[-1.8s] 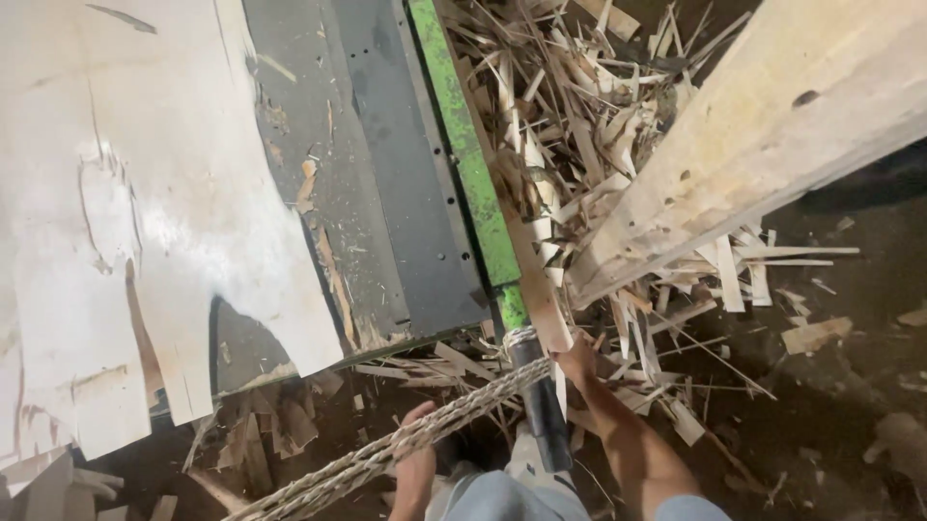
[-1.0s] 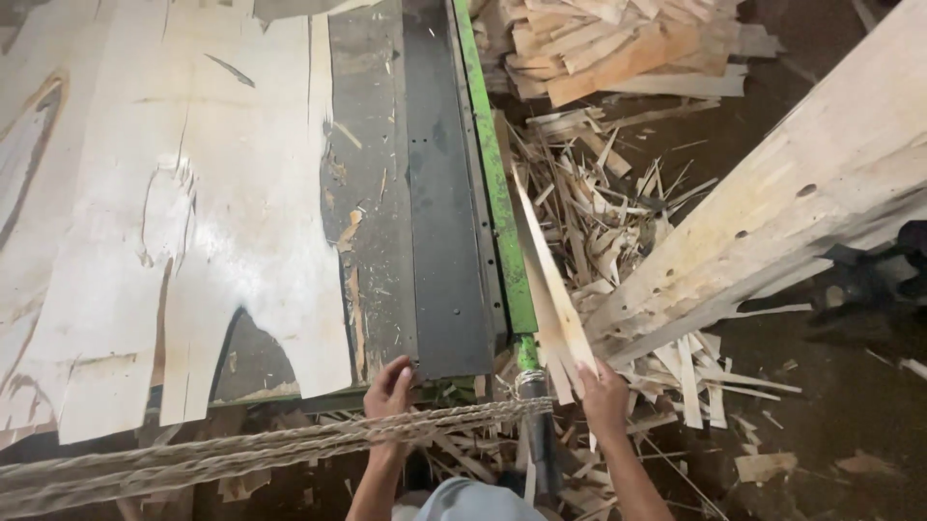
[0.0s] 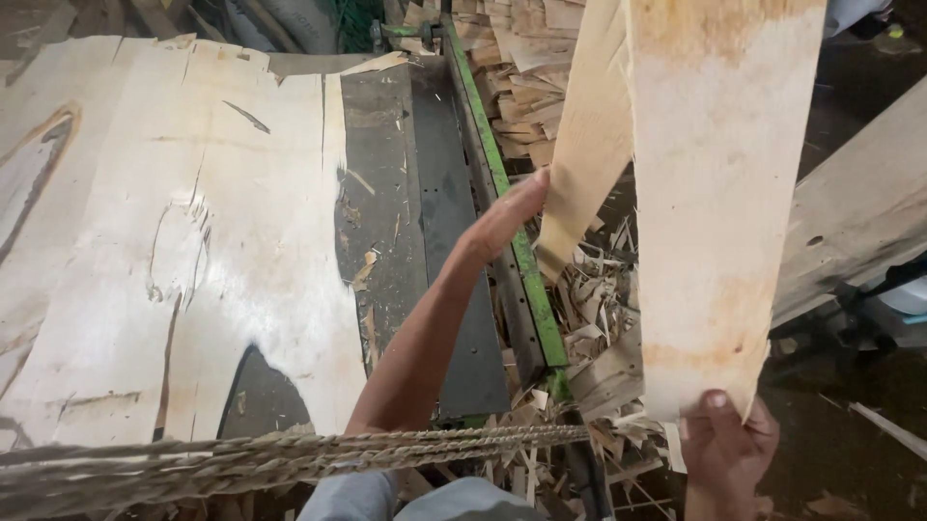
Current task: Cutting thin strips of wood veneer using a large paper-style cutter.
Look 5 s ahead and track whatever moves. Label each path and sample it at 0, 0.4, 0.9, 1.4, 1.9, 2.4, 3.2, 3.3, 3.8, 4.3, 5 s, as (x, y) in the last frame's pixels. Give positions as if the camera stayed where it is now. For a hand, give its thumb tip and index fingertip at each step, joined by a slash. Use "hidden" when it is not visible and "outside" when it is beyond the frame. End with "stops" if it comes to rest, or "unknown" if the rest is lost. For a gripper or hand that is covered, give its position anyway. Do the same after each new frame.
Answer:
green cutter blade arm with black handle: (521, 260) (521, 260) (521, 260) (521, 260) (487, 246) (506, 234) (474, 249) (479, 245) (484, 229) (496, 230) (501, 245)
long narrow veneer strip: (591, 130) (503, 157) (387, 193) (162, 419) (250, 341) (284, 313) (237, 310) (251, 285) (253, 276) (271, 262) (271, 262)
short veneer strip: (717, 203) (502, 113) (170, 21) (330, 221) (379, 288) (397, 284) (349, 246) (351, 242) (341, 239) (340, 207) (436, 281)
left hand: (541, 176)/(553, 165) (482, 149)/(486, 132) outside (270, 255)/(278, 235) (334, 286)/(345, 279) (355, 276)/(365, 273) (298, 255)/(309, 252) (298, 247)/(307, 245) (345, 277)/(327, 242) (318, 231)/(320, 225) (427, 316)/(422, 294)
right hand: (720, 390)/(719, 370) (539, 251)/(547, 249) (245, 47)/(264, 55) (313, 271)/(327, 271) (467, 420)/(512, 370) (488, 401)/(541, 345) (462, 411)/(490, 387) (458, 405)/(490, 387) (474, 398)/(505, 380) (488, 396)/(523, 379) (487, 405)/(513, 382)

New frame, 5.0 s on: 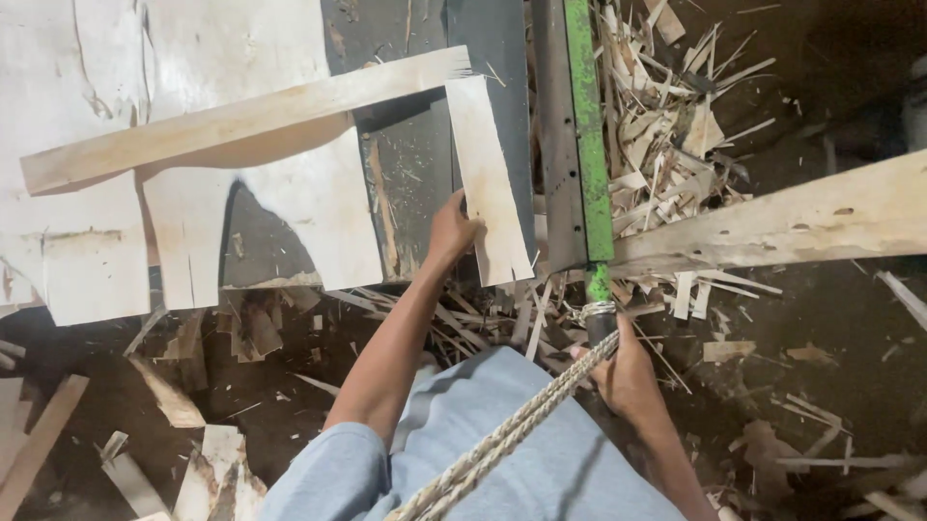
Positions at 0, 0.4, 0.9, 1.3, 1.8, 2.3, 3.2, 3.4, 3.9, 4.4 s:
green cutter blade arm with black handle: (582, 145) (594, 160) (578, 169) (587, 173) (562, 169) (531, 115) (501, 115) (458, 41) (479, 70) (481, 89)
long narrow veneer strip: (253, 113) (253, 113) (253, 113) (253, 113) (253, 113) (253, 113) (253, 113) (253, 113) (253, 113) (226, 129)
short veneer strip: (488, 178) (510, 164) (518, 159) (523, 160) (484, 176) (475, 191) outside hidden hidden hidden
left hand: (478, 223)/(468, 191) (490, 204)/(488, 168) (498, 192)/(504, 165) (507, 190)/(512, 165) (466, 214)/(468, 190) (479, 269)/(466, 263) (63, 337)/(23, 298) outside (293, 108)/(307, 107) (324, 127)/(324, 129)
right hand: (573, 350)/(598, 324) (578, 354)/(603, 322) (580, 352)/(596, 323) (582, 360)/(603, 340) (561, 355)/(580, 327) (554, 345)/(562, 322) (506, 323)/(507, 303) (517, 312)/(523, 287) (527, 315)/(548, 301) (518, 328)/(538, 309)

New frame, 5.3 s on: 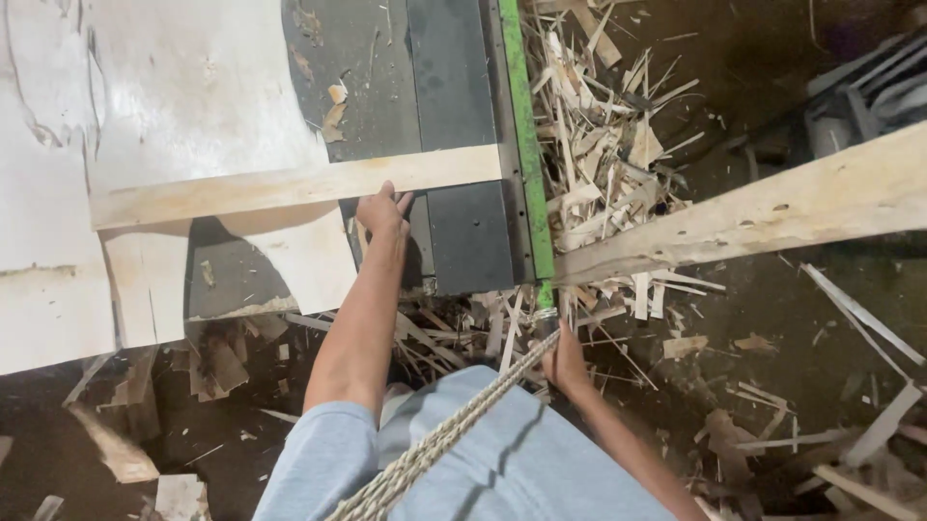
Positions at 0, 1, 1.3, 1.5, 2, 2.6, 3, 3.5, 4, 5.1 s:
green cutter blade arm with black handle: (527, 159) (562, 142) (549, 139) (547, 137) (542, 44) stops
long narrow veneer strip: (304, 185) (411, 174) (417, 176) (418, 173) (407, 218) outside outside hidden hidden hidden
large notched veneer sheet: (174, 80) (174, 80) (174, 80) (174, 80) (174, 80) (174, 80) (174, 80) (174, 80) (81, 83) (207, 103)
wide veneer strip with knot notch: (29, 188) (29, 188) (29, 188) (29, 188) (29, 188) (29, 188) (29, 188) (29, 188) outside (29, 154)
left hand: (392, 178)/(390, 177) (429, 331)/(415, 300) (438, 332)/(426, 296) (434, 328)/(426, 297) (444, 378)/(440, 344) outside outside (9, 461)/outside outside (56, 358)/(64, 340)
right hand: (540, 338)/(551, 323) (580, 355)/(585, 323) (577, 355)/(584, 333) (578, 354)/(581, 339) (478, 372)/(470, 358) outside outside (197, 383)/(200, 344) (309, 317)/(337, 280) (382, 313)/(404, 293)

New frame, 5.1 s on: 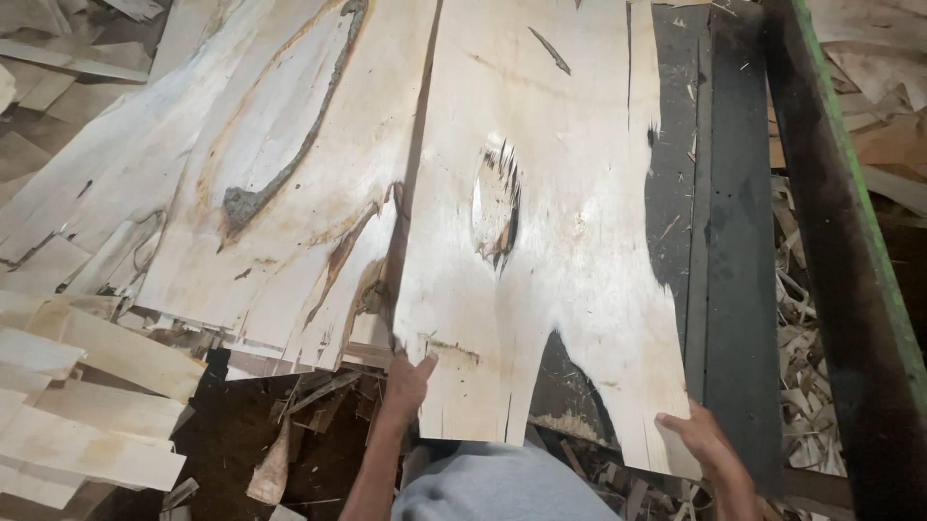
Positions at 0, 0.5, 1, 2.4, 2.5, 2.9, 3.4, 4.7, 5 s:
large notched veneer sheet: (572, 203) (595, 210) (590, 206) (613, 211) (613, 214) (604, 201) (599, 198) (622, 288) (622, 288)
wide veneer strip with knot notch: (449, 203) (522, 202) (499, 199) (464, 203) (460, 207) (441, 198) (277, 179) (500, 232) (493, 282)
left hand: (435, 354)/(430, 341) (503, 374)/(506, 320) (522, 375)/(488, 315) (440, 293)/(431, 289) (435, 292)/(427, 288) (396, 279)/(392, 275) (237, 345)/(237, 332) (516, 411)/(497, 357) (489, 474)/(462, 427)
right hand: (661, 418)/(671, 405) (645, 422)/(656, 409) (649, 423)/(657, 411) (570, 279)/(598, 257) (563, 258)/(588, 239) (560, 257)/(586, 238) (560, 261)/(581, 237) (536, 459)/(520, 398) (535, 474)/(515, 452)

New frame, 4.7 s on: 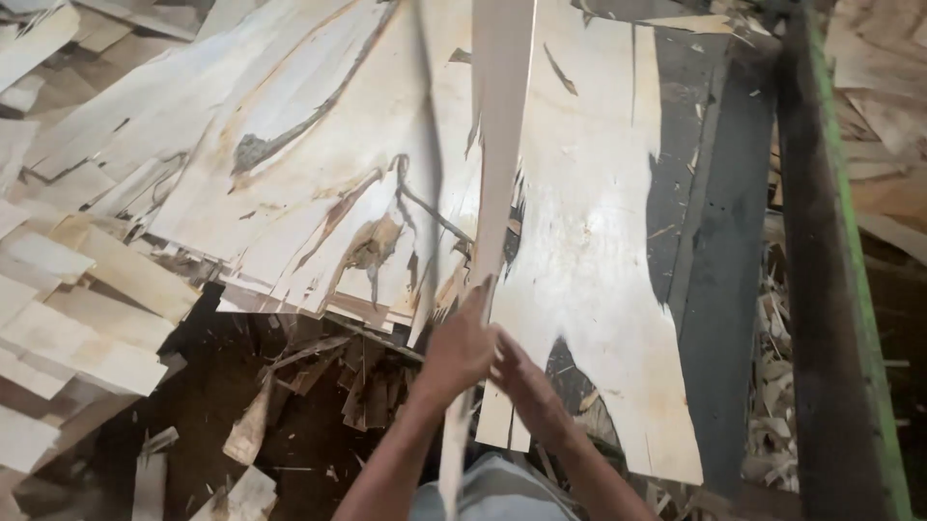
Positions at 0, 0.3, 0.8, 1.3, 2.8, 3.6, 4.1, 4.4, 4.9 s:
green cutter blade arm with black handle: (833, 260) (833, 260) (833, 260) (833, 260) (833, 260) outside outside outside outside
large notched veneer sheet: (587, 232) (587, 232) (587, 232) (587, 232) (631, 257) (634, 250) stops
wide veneer strip with knot notch: (497, 188) (489, 246) (536, 272) (726, 299) (797, 353) (805, 344) (819, 325) (819, 319) (808, 311)
left hand: (497, 326)/(482, 280) (471, 403)/(448, 359) (432, 433)/(417, 418) (625, 480)/(601, 450) (617, 418)/(588, 401) outside/(716, 498) (745, 498)/(730, 468) (756, 499)/(743, 471) (753, 480)/(735, 454)
right hand: (513, 371)/(504, 330) (516, 408)/(500, 395) (520, 420)/(520, 402) (703, 457)/(694, 437) outside/(820, 499) outside outside outside outside

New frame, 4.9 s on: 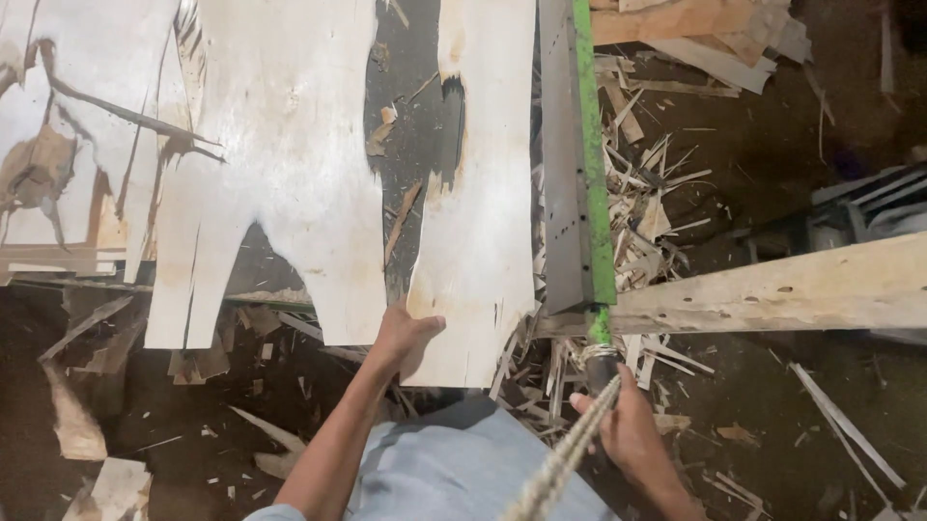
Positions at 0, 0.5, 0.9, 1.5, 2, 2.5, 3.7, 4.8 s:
green cutter blade arm with black handle: (582, 174) (553, 173) (570, 173) (603, 179) (621, 178) (629, 176) (610, 156) (609, 150)
wide veneer strip with knot notch: (490, 145) (489, 137) (479, 147) (471, 146) (474, 123) (487, 152) (514, 186) (518, 191)
left hand: (441, 324)/(437, 303) (438, 309)/(435, 290) (410, 324)/(406, 300) (488, 307)/(464, 251) (457, 219)/(456, 200) (440, 262)/(442, 223) (478, 295)/(462, 260) (496, 265)/(482, 236)
right hand: (573, 394)/(594, 372) (529, 385)/(544, 372) (543, 390)/(561, 369) (561, 395)/(586, 356) (556, 391)/(565, 373) (564, 386)/(575, 369) (575, 393)/(582, 363) (570, 360)/(583, 347)

